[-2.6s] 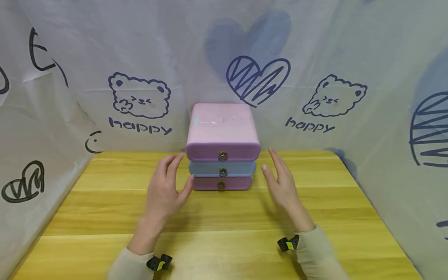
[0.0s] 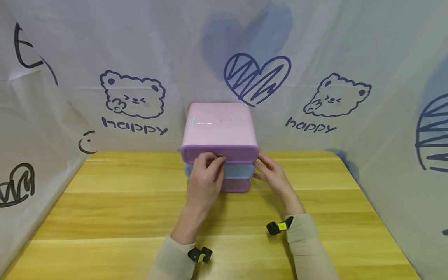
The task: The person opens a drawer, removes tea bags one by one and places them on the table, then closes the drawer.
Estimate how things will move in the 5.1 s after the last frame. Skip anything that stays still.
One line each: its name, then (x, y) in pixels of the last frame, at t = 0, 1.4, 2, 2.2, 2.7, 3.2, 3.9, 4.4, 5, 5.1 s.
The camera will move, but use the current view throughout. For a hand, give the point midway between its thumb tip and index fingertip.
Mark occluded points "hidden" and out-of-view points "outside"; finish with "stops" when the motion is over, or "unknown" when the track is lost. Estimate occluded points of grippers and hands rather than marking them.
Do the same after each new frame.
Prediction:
purple plastic drawer with metal knob: (220, 152) (220, 155) (220, 158) (221, 160) (220, 166) (220, 172) (221, 178) stops
left hand: (222, 160) (222, 165) (222, 171) (222, 173) (222, 181) (221, 189) (221, 201) (225, 205) (220, 195) (216, 190)

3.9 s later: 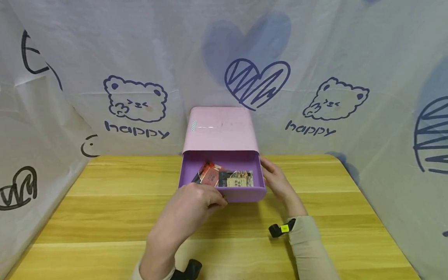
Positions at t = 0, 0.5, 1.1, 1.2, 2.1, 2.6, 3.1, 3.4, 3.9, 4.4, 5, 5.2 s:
red and black tea bag: (209, 176) (209, 176) (209, 176) (209, 176) (209, 176) (213, 172) (213, 175) (213, 174) (213, 172) (217, 165) (208, 159) (205, 158)
left hand: (222, 203) (226, 207) (222, 196) (218, 191) (208, 175) (212, 173) (209, 177) (209, 176) (212, 170) (211, 163) (202, 155) (198, 153)

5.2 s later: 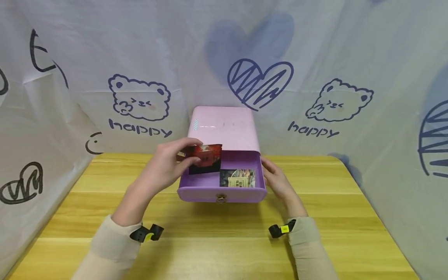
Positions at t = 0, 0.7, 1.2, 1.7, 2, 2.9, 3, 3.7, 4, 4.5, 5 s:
red and black tea bag: (204, 159) (188, 151) (168, 158) (148, 168) (142, 172) (145, 174) (145, 173) (149, 172) stops
left hand: (200, 152) (177, 145) (159, 146) (144, 156) (140, 158) (146, 163) stops

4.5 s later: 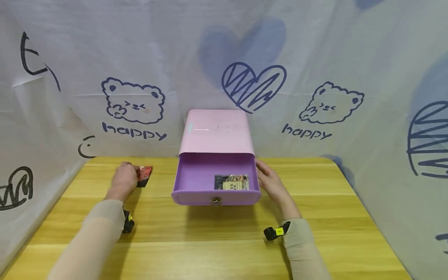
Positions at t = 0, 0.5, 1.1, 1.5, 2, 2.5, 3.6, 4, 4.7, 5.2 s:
left hand: (140, 169) (140, 169) (138, 169) (136, 160) (136, 150) (149, 144) (219, 174) (229, 178) (233, 181) (230, 180)

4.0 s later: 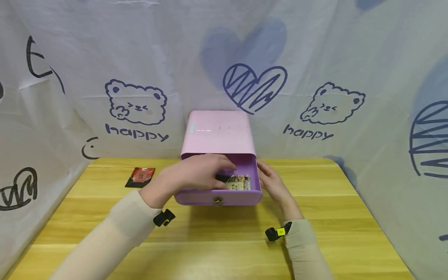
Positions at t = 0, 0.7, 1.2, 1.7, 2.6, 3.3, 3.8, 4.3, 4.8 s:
beige and black tea bag: (234, 183) (238, 182) (236, 181) (233, 180) (225, 178) (219, 170) (206, 162) (183, 150) (162, 149)
left hand: (231, 178) (235, 181) (231, 180) (230, 177) (220, 173) (209, 166) (195, 159) (175, 149) (155, 149)

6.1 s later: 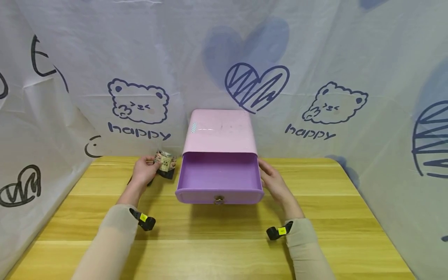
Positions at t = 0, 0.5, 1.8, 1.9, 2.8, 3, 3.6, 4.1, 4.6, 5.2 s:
beige and black tea bag: (165, 164) (168, 169) (169, 174) stops
left hand: (161, 160) (163, 166) (166, 167) (166, 167) (166, 163) (165, 158) (164, 151) (188, 170) (212, 198) (223, 211)

